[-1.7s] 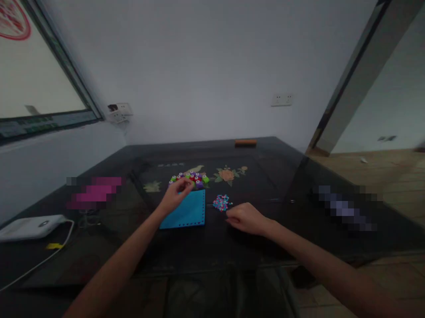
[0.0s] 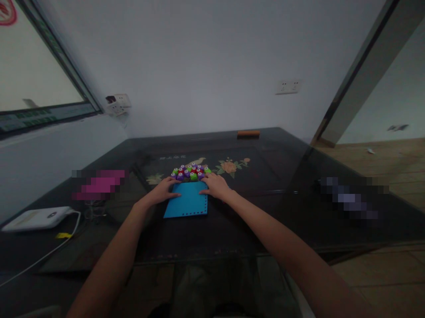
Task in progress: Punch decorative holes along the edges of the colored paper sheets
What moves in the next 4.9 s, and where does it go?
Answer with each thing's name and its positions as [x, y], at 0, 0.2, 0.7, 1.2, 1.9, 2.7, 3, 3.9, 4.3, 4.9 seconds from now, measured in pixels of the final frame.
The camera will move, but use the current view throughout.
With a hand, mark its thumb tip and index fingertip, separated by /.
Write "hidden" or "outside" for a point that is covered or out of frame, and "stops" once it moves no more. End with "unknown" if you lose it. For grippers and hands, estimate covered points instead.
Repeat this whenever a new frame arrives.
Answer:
blue paper sheet: [188, 199] [188, 198] [187, 198] [189, 187] [199, 178] [199, 178] [197, 177] [172, 161] [176, 161] [187, 163]
purple craft punch: [201, 174] [201, 174] [201, 174] hidden hidden hidden hidden [199, 174] [199, 174] [221, 172]
left hand: [181, 195]/[181, 183] [180, 194]/[180, 183] [179, 191]/[178, 182] [181, 178]/[181, 176] [193, 193]/[191, 201] [194, 197]/[190, 201] [193, 195]/[189, 201] [180, 179]/[180, 182] [183, 180]/[182, 182] [190, 183]/[190, 188]
right hand: [199, 193]/[202, 182] [201, 191]/[201, 180] [203, 183]/[205, 182] [206, 171]/[208, 171] [215, 161]/[218, 162] [215, 160]/[217, 161] [222, 153]/[218, 160] [201, 178]/[202, 172] [199, 180]/[201, 172] [217, 177]/[221, 173]

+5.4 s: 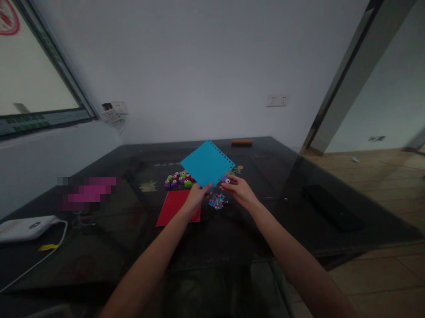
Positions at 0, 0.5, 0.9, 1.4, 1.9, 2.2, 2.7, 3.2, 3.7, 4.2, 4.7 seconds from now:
purple craft punch: [226, 181] [221, 182] [220, 185] stops
right hand: [222, 183]/[223, 176] [219, 185]/[221, 181] [217, 187]/[220, 182] [217, 187]/[221, 183] stops

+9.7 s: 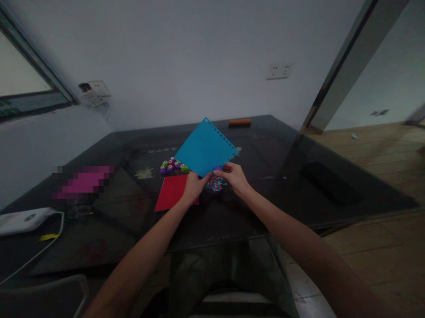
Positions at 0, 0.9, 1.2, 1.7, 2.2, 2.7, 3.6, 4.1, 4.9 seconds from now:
blue paper sheet: [206, 148] [201, 147] [195, 144] [195, 145] [197, 145] [198, 145] [198, 145] [198, 144] [205, 151]
purple craft punch: [218, 170] [216, 168] [218, 165] [224, 165] [227, 168] [223, 168] [223, 168] [224, 163] [262, 153]
right hand: [214, 172]/[215, 166] [212, 172]/[215, 166] [218, 165]/[216, 165] [226, 157]/[221, 167] [226, 161]/[225, 169] [222, 162]/[222, 168] [222, 162]/[222, 168] [223, 163]/[221, 160] [260, 153]/[261, 151]

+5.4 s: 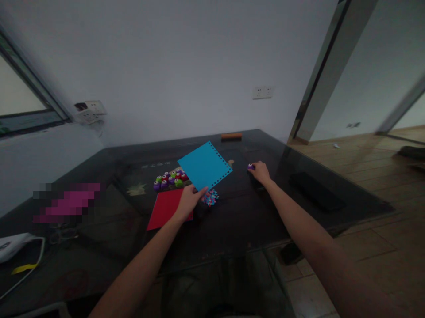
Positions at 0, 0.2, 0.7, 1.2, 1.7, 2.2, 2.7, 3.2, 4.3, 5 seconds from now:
blue paper sheet: [205, 166] [207, 165] [214, 169] [221, 172] [248, 180] [259, 186] [256, 191] stops
left hand: [209, 188]/[207, 191] [210, 188]/[207, 194] [211, 189]/[206, 196] [210, 188]/[207, 195] [217, 189]/[220, 190] [244, 207]/[248, 201] [245, 211]/[249, 203] [245, 211]/[249, 202] [242, 207]/[246, 200] [242, 208]/[246, 201]
right hand: [249, 169]/[251, 166] [250, 170]/[252, 165] [236, 166]/[233, 167] [236, 173]/[239, 173] [261, 175]/[262, 174] [270, 186]/[271, 178] [269, 186]/[269, 177] [268, 188]/[267, 181] [267, 188]/[268, 181] [280, 181]/[277, 177]

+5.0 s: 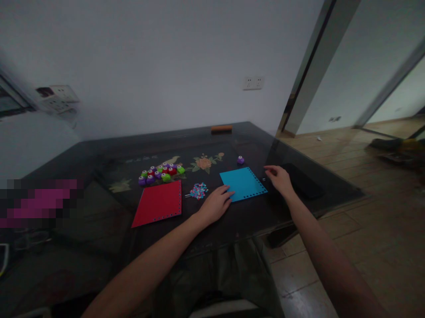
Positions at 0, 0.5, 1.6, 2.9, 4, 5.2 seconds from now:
red paper sheet: [159, 202] [159, 202] [159, 202] [161, 201] [161, 196] [203, 163]
right hand: [267, 172]/[265, 168] [266, 172]/[264, 169] [260, 169]/[259, 168] [171, 195]/[175, 182] [176, 181]/[177, 182] [210, 175]/[209, 173]

